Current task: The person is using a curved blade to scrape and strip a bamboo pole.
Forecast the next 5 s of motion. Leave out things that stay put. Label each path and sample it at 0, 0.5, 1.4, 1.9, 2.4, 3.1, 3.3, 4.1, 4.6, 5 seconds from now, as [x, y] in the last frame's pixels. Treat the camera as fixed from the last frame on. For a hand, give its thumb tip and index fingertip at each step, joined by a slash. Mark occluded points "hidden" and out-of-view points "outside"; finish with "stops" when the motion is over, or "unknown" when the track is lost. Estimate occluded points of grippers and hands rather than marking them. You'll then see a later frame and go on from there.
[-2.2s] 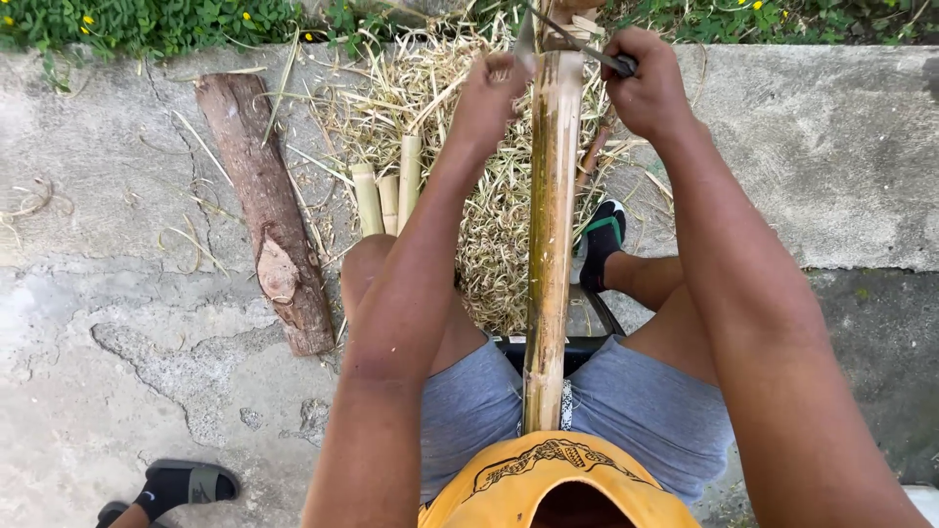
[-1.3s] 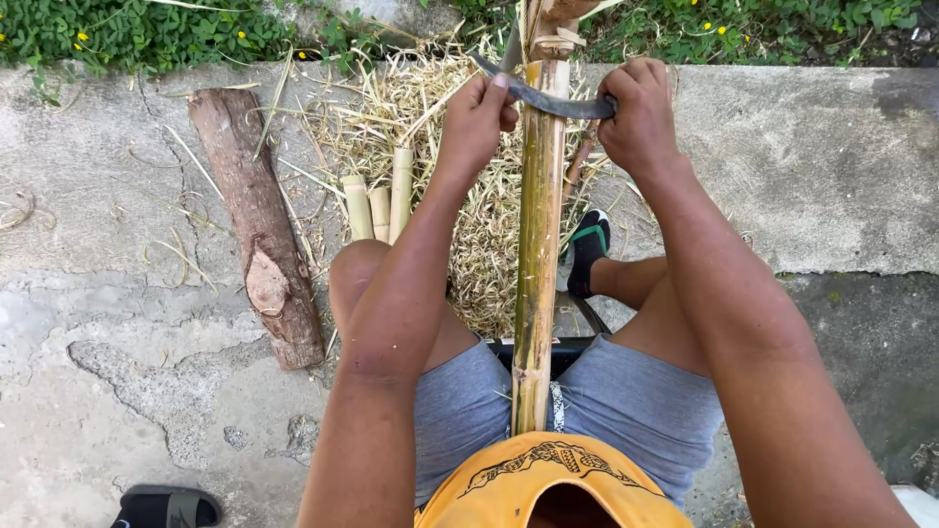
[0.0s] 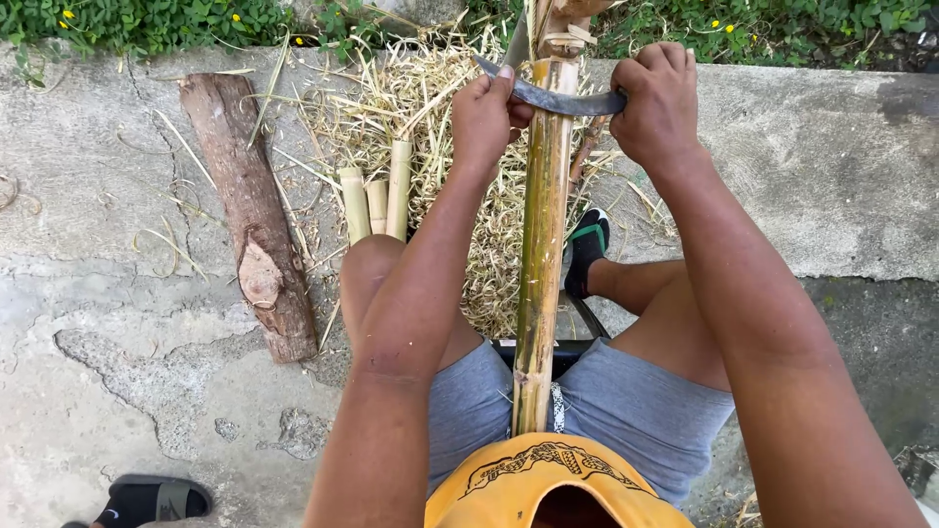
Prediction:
curved metal blade: [555, 101] [564, 71] [560, 83] [560, 50] [590, 45] [548, 101] [550, 98] [548, 82] [548, 65] [579, 42]
left hand: [506, 70]/[523, 98] [509, 35]/[526, 62] [518, 43]/[529, 70] [515, 10]/[530, 41] [561, 146]/[519, 100] [503, 71]/[515, 97] [502, 76]/[515, 98] [502, 55]/[514, 74] [504, 30]/[519, 56] [548, 132]/[518, 89]
right hand: [630, 96]/[623, 92] [623, 76]/[617, 78] [612, 84]/[609, 88] [621, 50]/[615, 48] [631, 91]/[620, 89] [615, 93]/[613, 92] [612, 88]/[615, 92] [610, 93]/[606, 89] [614, 55]/[614, 64] [621, 82]/[611, 81]

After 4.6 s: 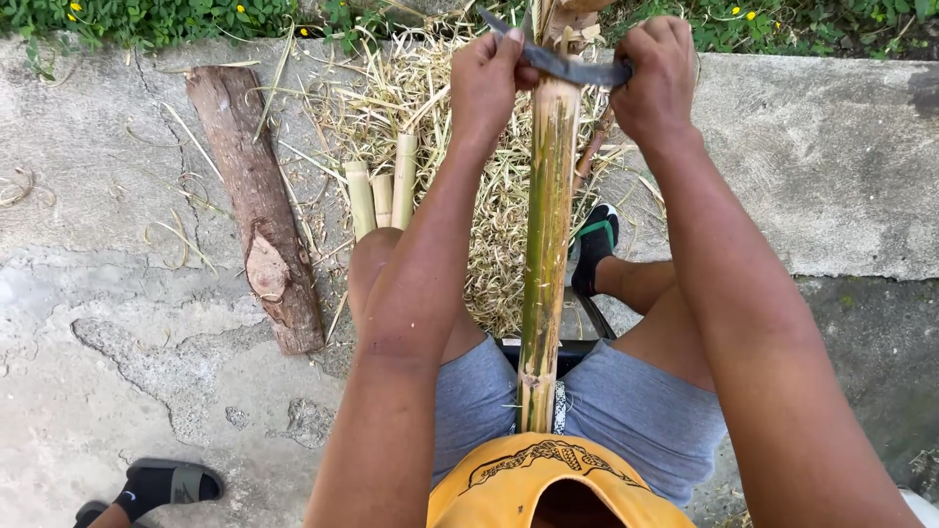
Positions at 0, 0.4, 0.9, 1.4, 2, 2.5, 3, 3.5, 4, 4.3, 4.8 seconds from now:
curved metal blade: [558, 67] [590, 44] [563, 92] [553, 77] [553, 99] [562, 65] [558, 81] [594, 43] [570, 89] [560, 84] [560, 62]
left hand: [512, 32]/[528, 59] [557, 136]/[527, 91] [570, 133]/[527, 80] [521, 48]/[525, 72] [509, 72]/[522, 99] [507, 37]/[524, 68] [516, 51]/[527, 81] [566, 154]/[524, 95] [576, 144]/[532, 99] [515, 53]/[524, 80] [510, 30]/[526, 58]
right hand: [625, 56]/[625, 66] [632, 84]/[623, 83] [623, 103]/[621, 100] [611, 68]/[617, 70] [627, 95]/[624, 96] [626, 60]/[624, 65] [616, 72]/[621, 76] [638, 79]/[634, 82] [637, 101]/[633, 95] [624, 95]/[621, 88] [629, 64]/[628, 63]

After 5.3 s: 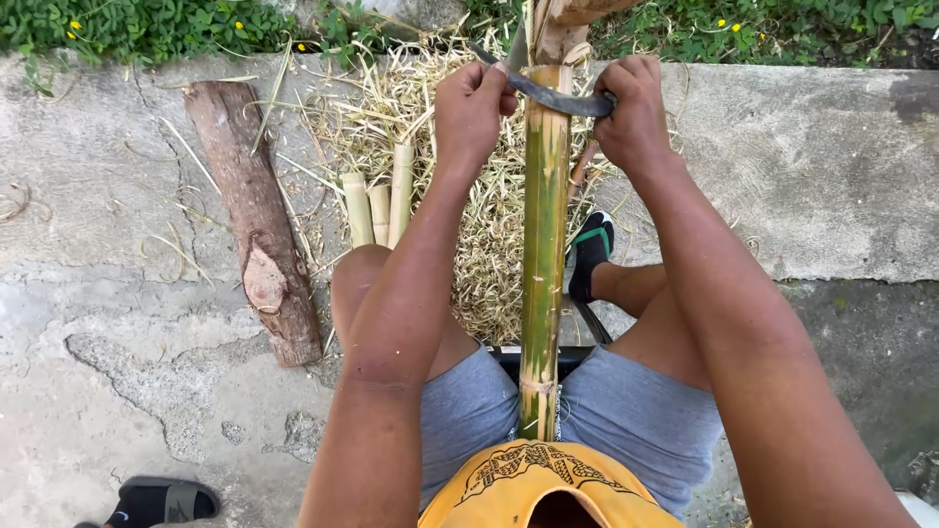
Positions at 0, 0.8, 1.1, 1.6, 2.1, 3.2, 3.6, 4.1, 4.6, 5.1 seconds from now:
curved metal blade: [546, 95] [547, 111] [550, 75] [548, 103] [556, 96] [581, 50] [584, 81] [556, 113] [545, 79] [548, 100]
left hand: [499, 66]/[511, 90] [497, 88]/[511, 107] [493, 51]/[510, 72] [507, 77]/[516, 103] [506, 67]/[516, 89] [548, 140]/[508, 107] [572, 171]/[519, 109] [508, 80]/[520, 107] [493, 51]/[508, 77] [502, 64]/[510, 95]
right hand: [598, 100]/[599, 99] [618, 98]/[616, 98] [624, 69]/[618, 69] [607, 101]/[611, 103] [628, 104]/[622, 99] [643, 89]/[634, 88] [637, 114]/[630, 115] [624, 113]/[619, 108] [610, 67]/[609, 77] [605, 99]/[605, 95]

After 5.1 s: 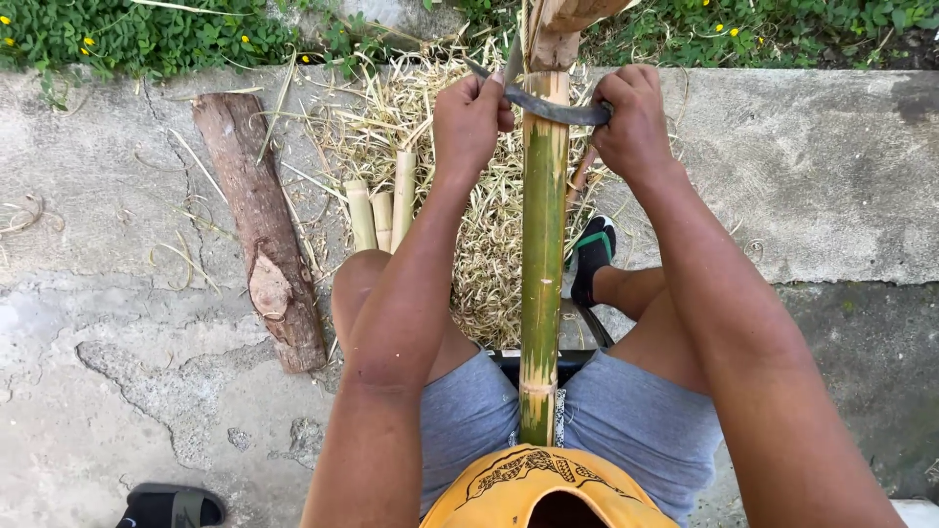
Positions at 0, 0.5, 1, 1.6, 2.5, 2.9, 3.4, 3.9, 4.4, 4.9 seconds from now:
curved metal blade: [543, 109] [550, 93] [540, 101] [577, 63] [540, 122] [537, 85] [537, 121] [539, 78] [541, 107] [570, 65]
left hand: [497, 74]/[505, 104] [495, 51]/[507, 81] [492, 71]/[502, 99] [554, 190]/[511, 124] [489, 89]/[501, 117] [486, 52]/[503, 80] [487, 96]/[500, 121] [485, 46]/[503, 71] [493, 77]/[507, 101] [534, 143]/[499, 121]
right hand: [600, 107]/[600, 103] [611, 87]/[607, 93] [598, 91]/[602, 93] [623, 104]/[612, 102] [605, 121]/[601, 115] [600, 81]/[600, 76] [606, 106]/[602, 106] [608, 81]/[601, 74] [597, 101]/[599, 101] [618, 87]/[612, 94]

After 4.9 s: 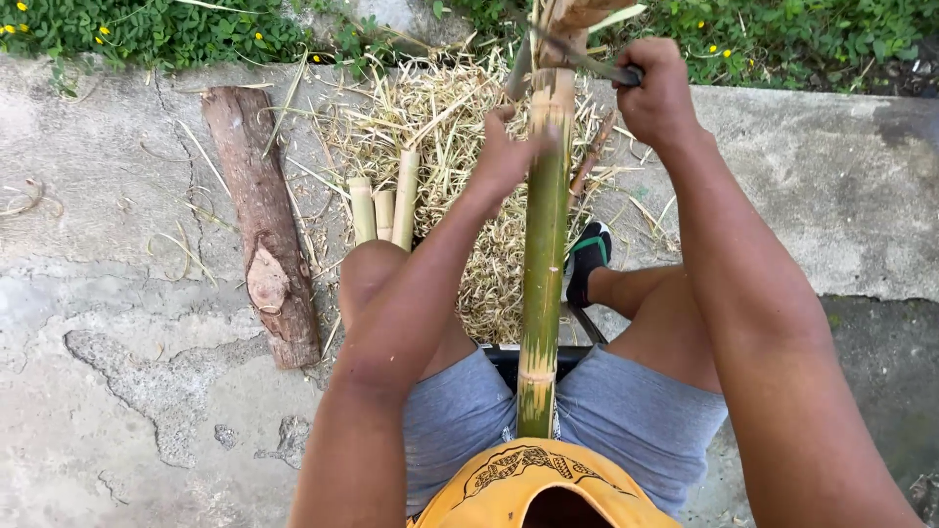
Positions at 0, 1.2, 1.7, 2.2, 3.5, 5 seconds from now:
curved metal blade: [581, 59] [555, 111] [555, 68] [547, 95] [586, 99] [557, 86]
left hand: [546, 130]/[511, 110] [509, 80]/[521, 104] [508, 41]/[525, 65] [506, 61]/[515, 90] [557, 183]/[523, 121] [517, 55]/[530, 82]
right hand: [627, 81]/[621, 87] [622, 108]/[617, 102] [620, 53]/[621, 65] [610, 103]/[606, 95] [641, 120]/[638, 119] [599, 84]/[604, 89]

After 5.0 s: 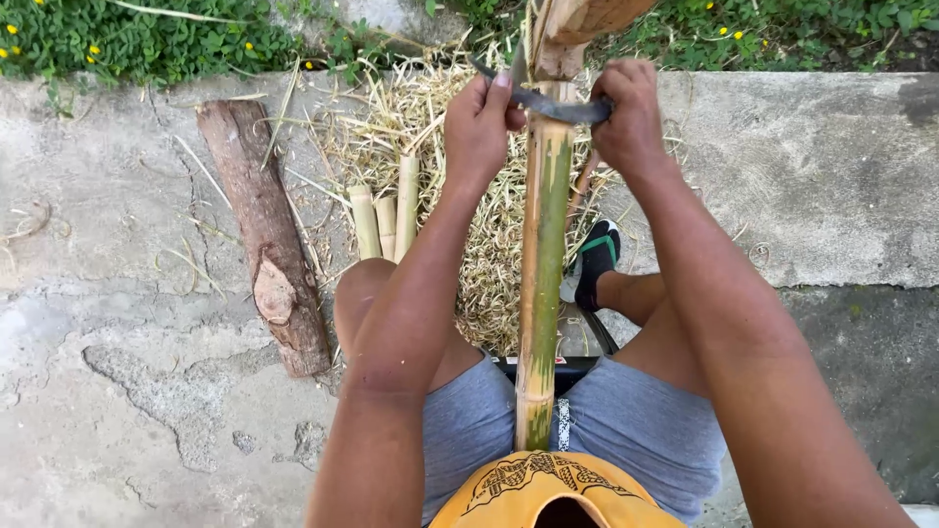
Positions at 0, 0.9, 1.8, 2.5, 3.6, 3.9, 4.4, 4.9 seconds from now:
curved metal blade: [546, 106] [551, 86] [536, 99] [544, 97] [550, 130] [541, 127] [538, 125] [536, 88]
left hand: [501, 79]/[517, 104] [514, 50]/[526, 80] [490, 75]/[508, 97] [496, 67]/[514, 89] [542, 153]/[505, 140] [494, 100]/[505, 122] [491, 98]/[507, 118] [480, 50]/[499, 74]
right hand: [590, 99]/[595, 104] [601, 73]/[603, 79] [612, 87]/[609, 89] [604, 91]/[603, 91] [620, 132]/[614, 129] [610, 123]/[606, 119] [608, 115]/[607, 110] [598, 75]/[599, 71]

